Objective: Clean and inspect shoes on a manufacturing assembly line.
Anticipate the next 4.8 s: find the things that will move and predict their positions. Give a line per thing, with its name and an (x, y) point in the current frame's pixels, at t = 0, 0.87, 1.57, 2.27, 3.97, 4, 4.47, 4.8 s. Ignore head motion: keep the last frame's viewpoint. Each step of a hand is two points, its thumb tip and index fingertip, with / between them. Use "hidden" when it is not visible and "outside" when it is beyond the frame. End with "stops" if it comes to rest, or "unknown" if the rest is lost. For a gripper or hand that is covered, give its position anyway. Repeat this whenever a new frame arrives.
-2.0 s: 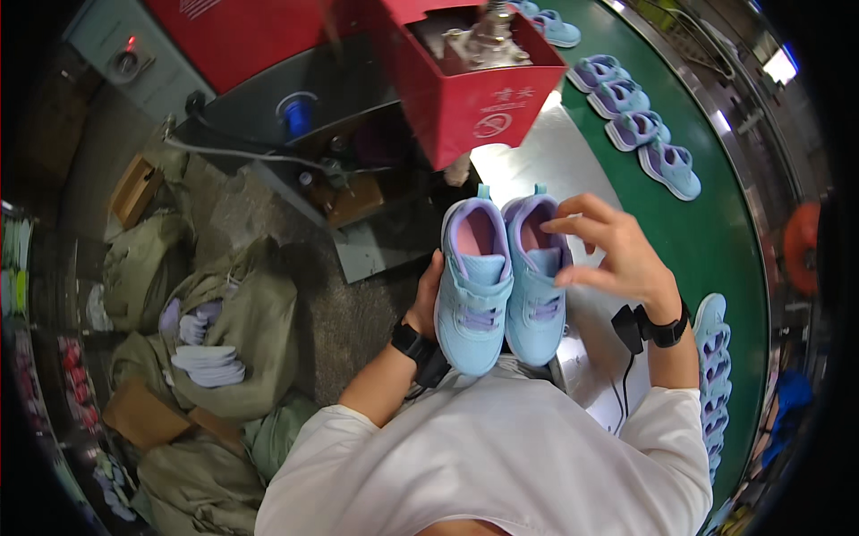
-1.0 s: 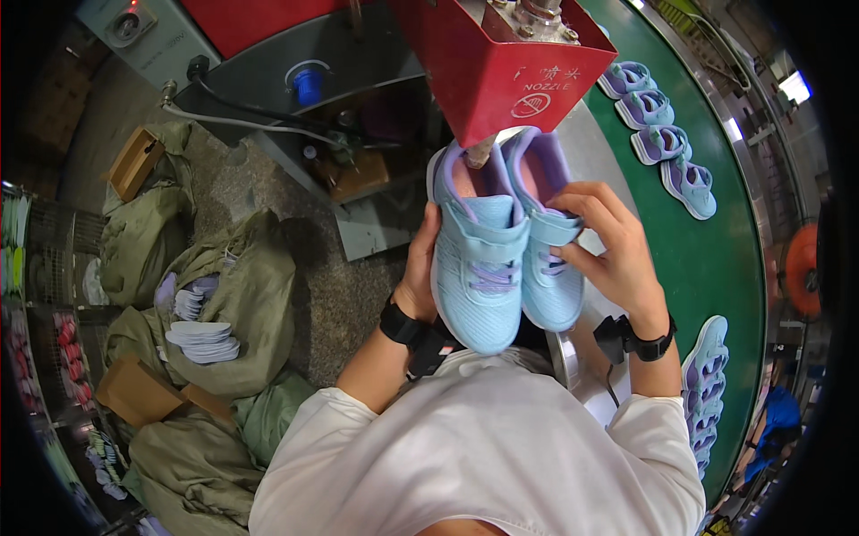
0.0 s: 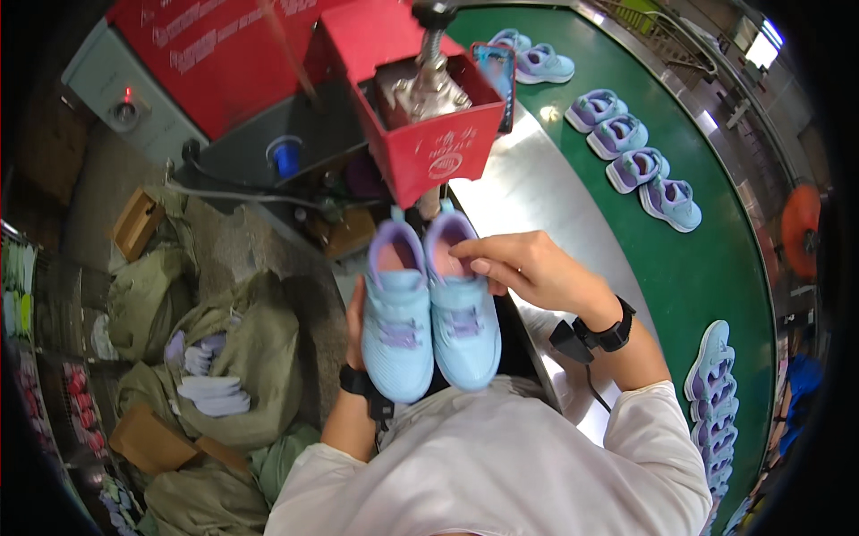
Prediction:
pair of light blue sneakers: (429, 303) (697, 358) stops
pair of light blue sneakers: (655, 188) (655, 188) (665, 228) (659, 237) (443, 261) (443, 260) (437, 289) (404, 284)
left hand: (355, 272)/(407, 260) (512, 258)/(542, 265) unknown
right hand: (479, 278)/(461, 258) (698, 231)/(705, 230) (660, 256)/(657, 232) (657, 244)/(669, 256) (502, 262)/(500, 234) (503, 262)/(501, 234) (494, 285)/(490, 256) (448, 285)/(437, 256)

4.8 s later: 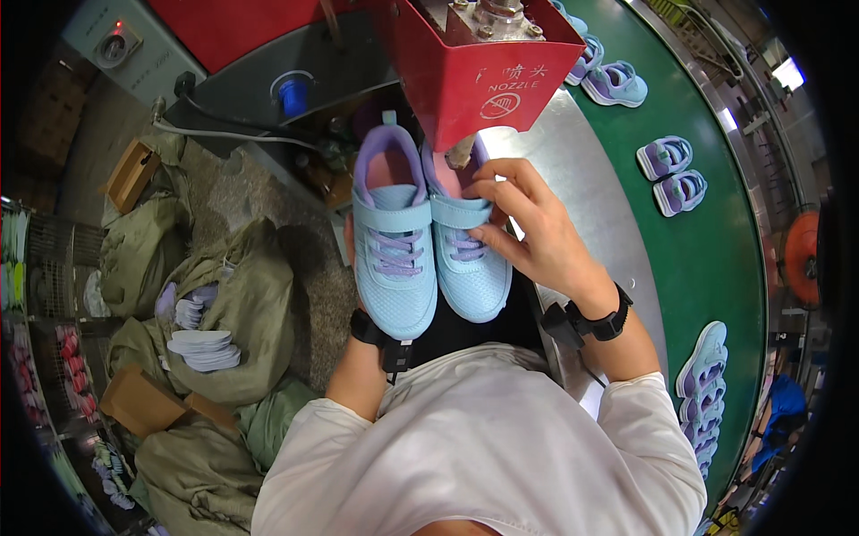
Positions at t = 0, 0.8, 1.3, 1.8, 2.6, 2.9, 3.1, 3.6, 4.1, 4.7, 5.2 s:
pair of light blue sneakers: (432, 228) (491, 288) (725, 268) (721, 324) stops
pair of light blue sneakers: (672, 176) (672, 176) (672, 176) (686, 200) (542, 293) (497, 262) (503, 258) (516, 262) (445, 255) (443, 259) (648, 219)
left hand: (351, 219)/(396, 196) (425, 232)/(477, 228) (529, 217)/(561, 234) (531, 238)/(562, 243) (468, 239)/(525, 224) (419, 223)/(485, 218) (415, 209)/(484, 198) (422, 203)/(503, 207) (343, 200)/(406, 180) (352, 205)/(419, 196) (498, 185)/(566, 221)
right hand: (479, 234)/(473, 199) (534, 253)/(509, 234) (708, 293)/(711, 302) (684, 190)/(695, 205) (585, 256)/(573, 229) (550, 271)/(547, 237) (559, 255)/(559, 227) (571, 254)/(578, 226) (493, 253)/(489, 218) (503, 249)/(488, 225) (670, 263)/(672, 254)

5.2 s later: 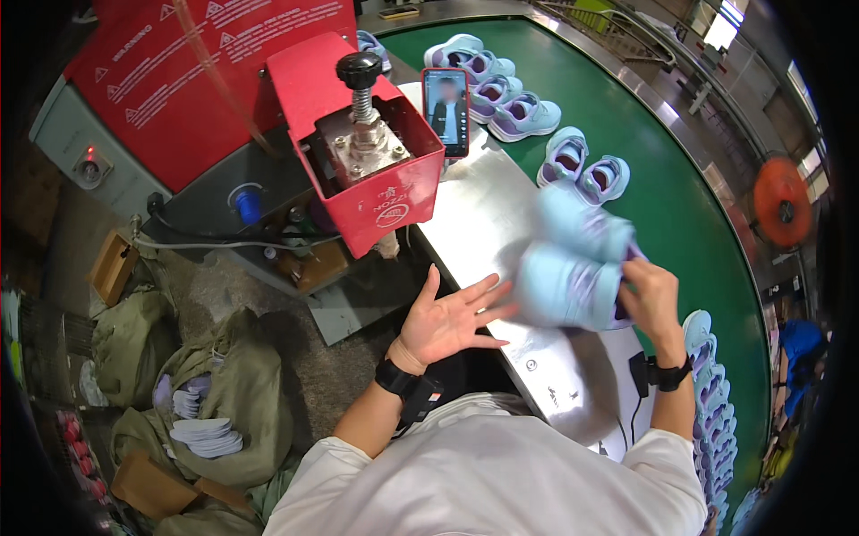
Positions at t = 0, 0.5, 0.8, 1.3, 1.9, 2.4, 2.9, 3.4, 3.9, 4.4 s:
pair of light blue sneakers: (577, 261) (672, 309) stops
pair of light blue sneakers: (584, 167) (585, 176) (601, 187) (611, 217) (481, 347) (422, 306) (419, 308) (367, 296) (368, 310) (488, 331)
left hand: (431, 268)/(502, 284) (457, 284)/(493, 282) (469, 294)/(500, 286) (466, 295)/(498, 286) (411, 300)/(475, 280) (350, 279)/(402, 246) (342, 276)/(410, 250) (297, 260)/(348, 232) (302, 267)/(357, 243) (425, 272)/(491, 279)
right hand: (620, 287)/(620, 278) (610, 178)/(621, 191) (603, 196)/(613, 194) (623, 230)/(630, 234) (519, 317)/(503, 308) (481, 293)/(470, 267) (480, 287)/(476, 260) (421, 282)/(413, 248) (434, 280)/(428, 250) (554, 290)/(549, 283)

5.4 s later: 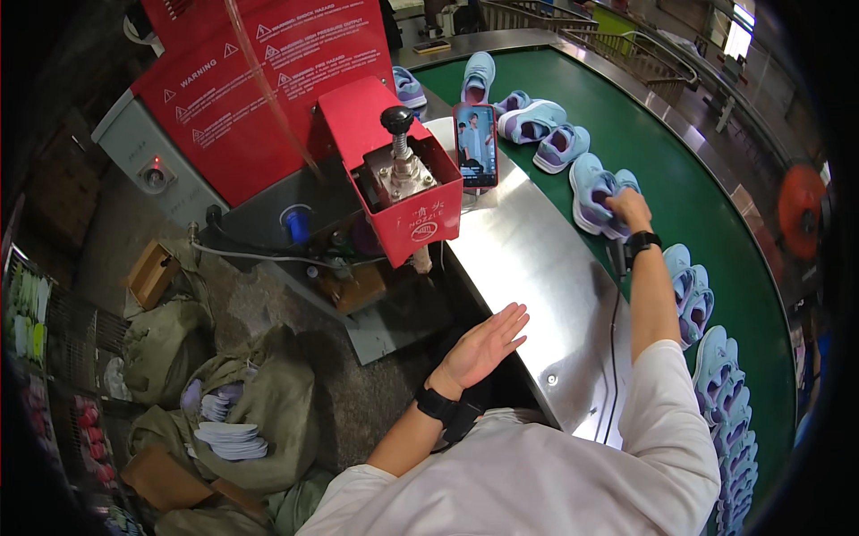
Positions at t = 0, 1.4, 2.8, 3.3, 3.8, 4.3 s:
pair of light blue sneakers: (603, 196) (662, 254) (662, 273) (662, 280) (656, 270) (662, 278)
left hand: (497, 316)/(520, 306) (561, 338)/(553, 291) (553, 321)/(542, 274) (551, 326)/(541, 282) (549, 316)/(539, 273) unknown
right hand: (610, 205)/(622, 203) (660, 277)/(668, 281) (667, 281)/(674, 285) (669, 295)/(676, 301) (674, 295)/(681, 302) (678, 304)/(686, 310)

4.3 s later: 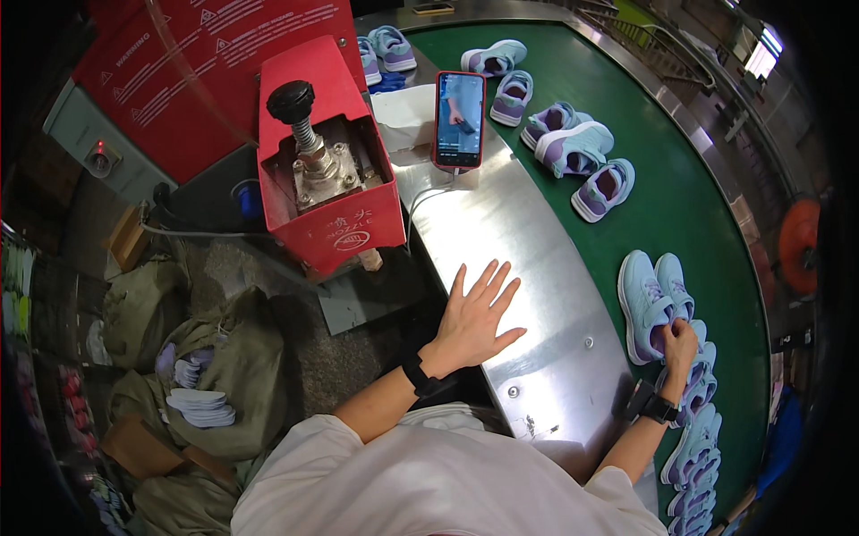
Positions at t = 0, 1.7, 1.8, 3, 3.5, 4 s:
pair of light blue sneakers: (655, 304) (336, 395) (322, 386) (221, 465) (241, 402) (264, 392)
right hand: (666, 326)/(673, 333) (476, 321)/(461, 308) (475, 317)/(464, 299) (434, 361)/(427, 341) (385, 351)/(371, 329) (424, 331)/(406, 315)

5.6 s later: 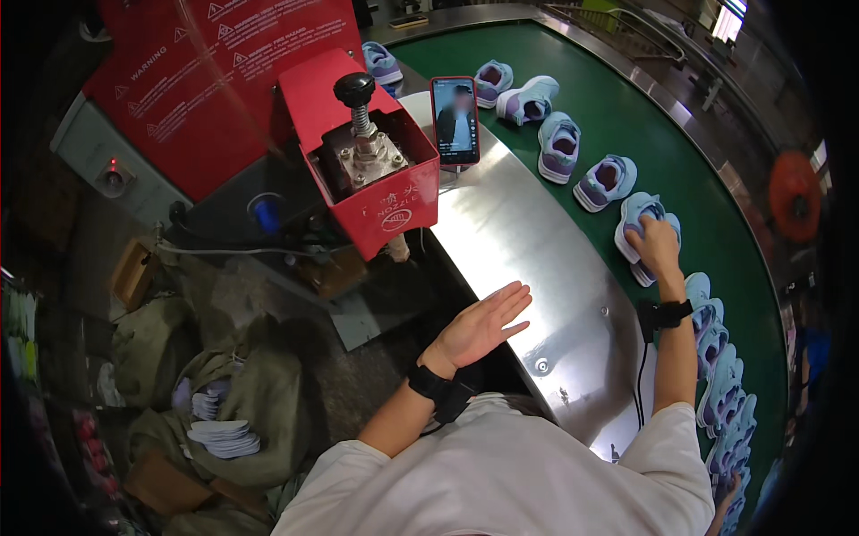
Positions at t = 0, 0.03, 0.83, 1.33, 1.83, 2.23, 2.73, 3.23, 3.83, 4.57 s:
pair of light blue sneakers: (647, 236) (646, 235) (662, 278) (679, 258) (463, 349) (425, 316) (430, 324) (400, 334) (401, 340) (685, 274)
left hand: (497, 297)/(522, 285) (497, 297)/(522, 285) (499, 308)/(525, 296) (499, 305)/(527, 299) (411, 321)/(467, 309) (382, 301)/(431, 282) (384, 305)/(436, 287) (351, 314)/(387, 297) (350, 326)/(390, 302) (466, 276)/(526, 294)
right hand: (628, 234)/(641, 226) (627, 234)/(639, 227) (667, 297)/(675, 299) (691, 281)/(692, 278) (514, 325)/(508, 299) (490, 321)/(477, 281) (505, 316)/(493, 287) (453, 336)/(440, 305) (450, 348)/(436, 313) (693, 308)/(699, 309)

